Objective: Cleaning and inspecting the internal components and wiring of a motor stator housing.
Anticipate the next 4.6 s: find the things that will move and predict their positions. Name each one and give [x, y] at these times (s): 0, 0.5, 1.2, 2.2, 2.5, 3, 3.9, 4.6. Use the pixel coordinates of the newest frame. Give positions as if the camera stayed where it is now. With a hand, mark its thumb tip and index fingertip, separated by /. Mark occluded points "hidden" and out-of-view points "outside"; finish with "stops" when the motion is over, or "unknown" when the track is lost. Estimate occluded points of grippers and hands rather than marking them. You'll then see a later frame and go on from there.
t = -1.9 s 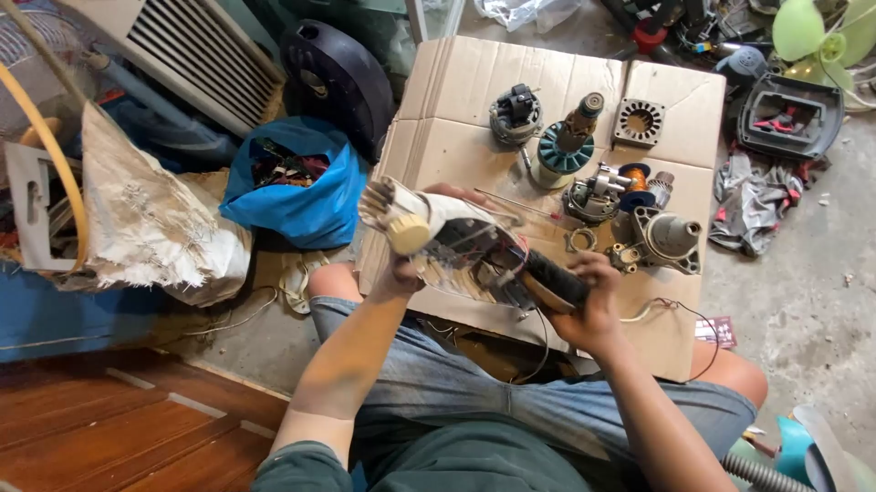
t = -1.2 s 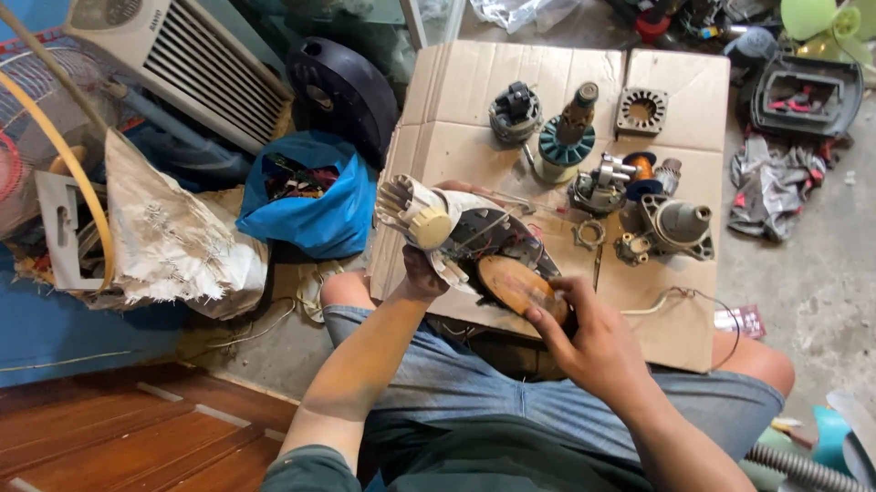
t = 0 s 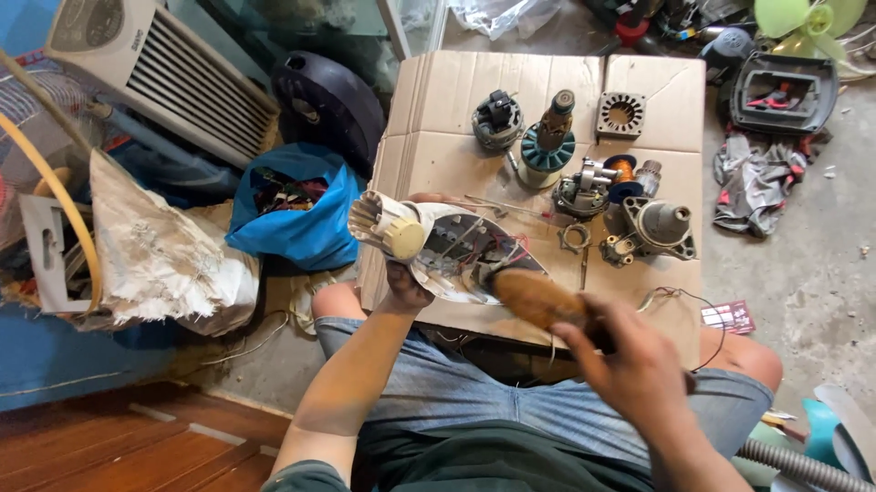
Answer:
white fan column housing with green control panel: [458, 249] [459, 245] [429, 246] [432, 260] [421, 262] [427, 256] [414, 255] [412, 256]
wooden brush with black bristles: [543, 301] [520, 291] [506, 287] [517, 291] [512, 282] [493, 288] [509, 275] [426, 258]
left hand: [428, 293]/[460, 205] [427, 295]/[453, 208] [372, 267]/[399, 204] [382, 301]/[406, 219] [377, 295]/[401, 217] [366, 287]/[395, 218] [394, 254]/[337, 271] [362, 266]/[396, 221]
right hand: [563, 331]/[584, 298] [532, 309]/[556, 282] [514, 298]/[526, 276] [537, 308]/[550, 306] [526, 291]/[534, 274] [506, 294]/[504, 272] [522, 286]/[535, 264] [457, 274]/[453, 243]

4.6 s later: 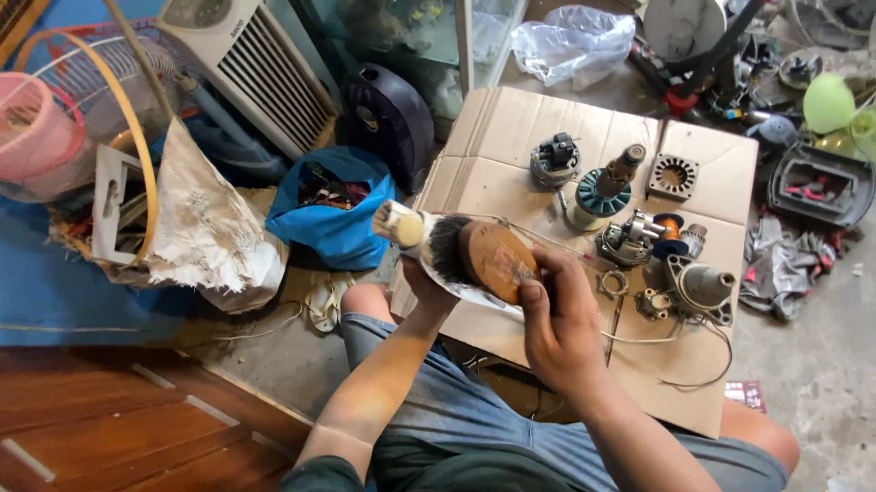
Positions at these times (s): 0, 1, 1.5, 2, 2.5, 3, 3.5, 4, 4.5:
white fan column housing with green control panel: [445, 260] [489, 256] [493, 265] [473, 265] [477, 267] [460, 258] [450, 227] [476, 235] [439, 241]
wooden brush with black bristles: [498, 261] [487, 263] [516, 284] [587, 256] [554, 291] [605, 285] [587, 285] [616, 285] [571, 252]
left hand: [396, 259]/[436, 223] [404, 281]/[452, 223] [424, 288]/[455, 236] [434, 276]/[454, 234] [419, 294]/[439, 231] [378, 254]/[392, 219] [360, 209]/[379, 174] [444, 254]/[429, 206] [386, 254]/[395, 199]
right hand: [528, 283]/[525, 253] [495, 298]/[511, 295] [510, 322]/[530, 307] [580, 307]/[609, 303] [560, 321]/[575, 303] [619, 317]/[632, 305] [542, 330]/[578, 270] [547, 327]/[587, 290] [566, 291]/[573, 257]

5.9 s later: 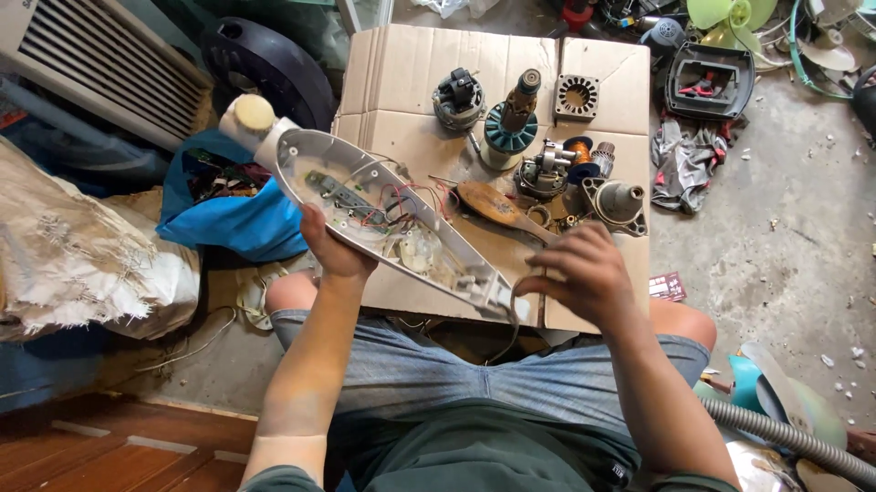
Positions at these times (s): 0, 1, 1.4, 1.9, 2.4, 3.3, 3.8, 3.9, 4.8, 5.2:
white fan column housing with green control panel: [383, 219] [393, 209] [378, 213] [369, 201] [402, 220] [431, 236] [384, 234] stops
white power cord with wire ends: [515, 312] [497, 272] [507, 290] [491, 284] [542, 236] [544, 232] [484, 262] [476, 259] [461, 258] [449, 257]
left hand: [299, 211]/[320, 172] [248, 202]/[288, 169] [238, 196]/[277, 175] [254, 188]/[274, 181] [324, 187]/[341, 211] [401, 223]/[397, 192] [493, 256]/[494, 245] [485, 248]/[488, 241] [488, 248]/[482, 242] [462, 218]/[462, 220]
right hand: [516, 285]/[528, 262] [490, 272]/[480, 271] [557, 260]/[586, 213] [530, 255]/[534, 225] [563, 256]/[553, 241] [560, 246]/[555, 241] [492, 265]/[487, 256] [492, 266]/[487, 257] [479, 269]/[474, 261] [481, 277]/[474, 271]

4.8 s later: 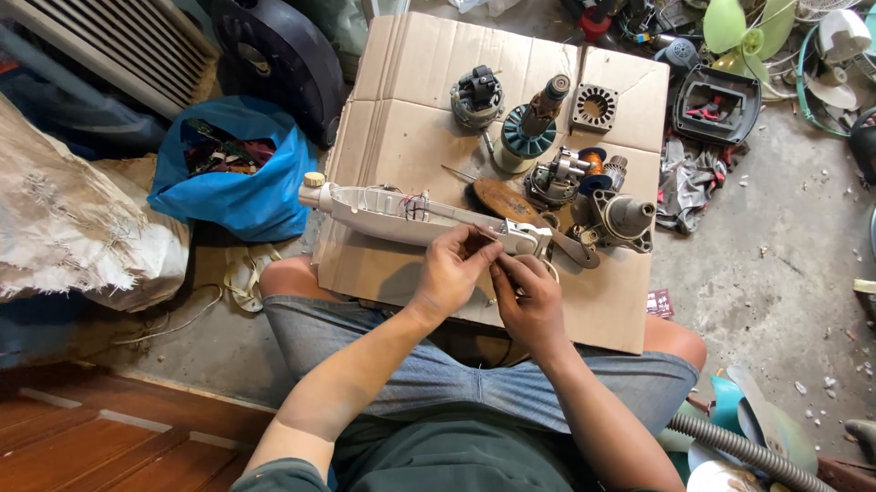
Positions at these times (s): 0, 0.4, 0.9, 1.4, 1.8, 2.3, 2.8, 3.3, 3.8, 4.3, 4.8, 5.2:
white fan column housing with green control panel: [418, 221] [418, 221] [418, 221] [418, 221] [418, 221] [448, 227] [449, 226] [423, 197] [412, 112] [397, 145] [387, 144] [395, 145]
white power cord with wire ends: [498, 251] [490, 250] [510, 249] [507, 251] [506, 252] [485, 241] [476, 195] [476, 195] [476, 195] [476, 195] [408, 247] [409, 248]
left hand: [503, 244]/[498, 238] [479, 212]/[478, 214] [471, 216]/[469, 209] [510, 256]/[508, 250] [511, 268]/[509, 242] [459, 219]/[437, 194] [458, 249]/[450, 216] [437, 232]/[444, 213] [441, 181]/[370, 127] [422, 208]/[374, 171] stops
right hand: [494, 265]/[489, 257] [495, 273]/[489, 267] [517, 262]/[505, 265] [509, 266]/[503, 273] [506, 265]/[501, 274] [517, 264]/[512, 256] [495, 255]/[496, 223] [489, 252]/[496, 230] [422, 233]/[439, 201] [394, 232]/[405, 241] [438, 228]/[414, 213] [437, 237]/[417, 221]

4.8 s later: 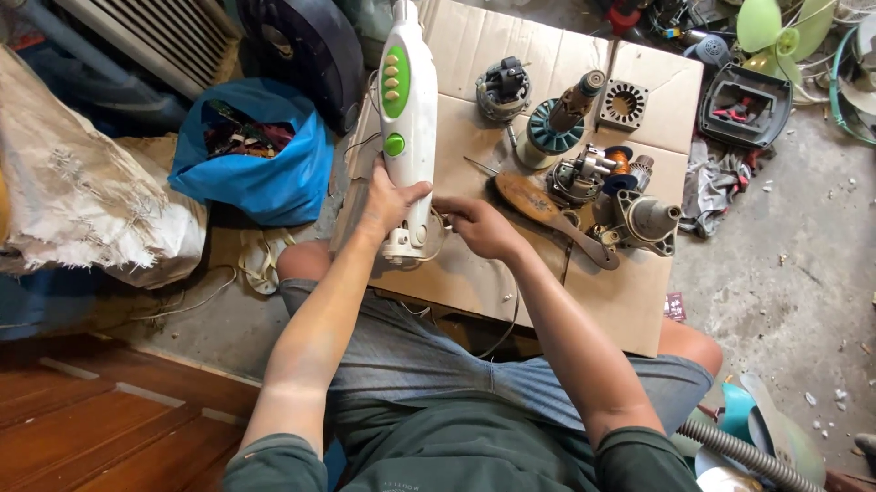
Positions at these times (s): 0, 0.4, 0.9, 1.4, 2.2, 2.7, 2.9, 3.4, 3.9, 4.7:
white fan column housing with green control panel: [408, 130] [416, 131] [408, 123] [447, 160] [458, 212] [468, 236] [469, 239] [467, 236] [438, 214] [466, 237]
white power cord with wire ends: [441, 239] [437, 240] [451, 205] [535, 307] [550, 305] [550, 305] [575, 277] [564, 283] [540, 326] [559, 336]
left hand: [431, 190]/[392, 157] [437, 194]/[394, 153] [437, 186]/[412, 161] [485, 260]/[482, 219] [488, 287]/[486, 269] [457, 241]/[464, 216] [456, 242]/[463, 215] [461, 238]/[465, 208] [494, 243]/[502, 227] [450, 215]/[445, 214]
right hand: [455, 218]/[432, 202] [453, 228]/[434, 210] [462, 226]/[454, 208] [517, 250]/[517, 233] [522, 259]/[533, 268] [552, 245]/[554, 226] [590, 246]/[606, 229] [611, 240]/[589, 214] [525, 241]/[518, 230] [569, 244]/[562, 225]

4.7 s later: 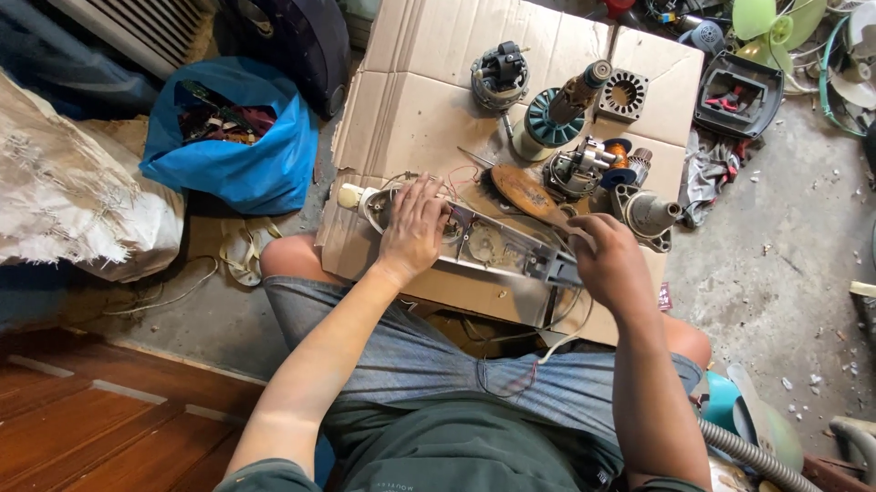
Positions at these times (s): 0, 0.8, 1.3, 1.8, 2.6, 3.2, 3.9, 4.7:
wooden brush with black bristles: [527, 194] [527, 190] [494, 188] [485, 207] stops
thin metal rod: [475, 157] [475, 157] [475, 157] [498, 169] [579, 205] [545, 208] hidden hidden
right hand: [573, 245]/[566, 226] [548, 202]/[546, 189] [507, 223]/[513, 170] [537, 188]/[542, 195] [577, 210]/[608, 181] [552, 199]/[555, 185] [527, 204]/[518, 206] [527, 203]/[517, 186]

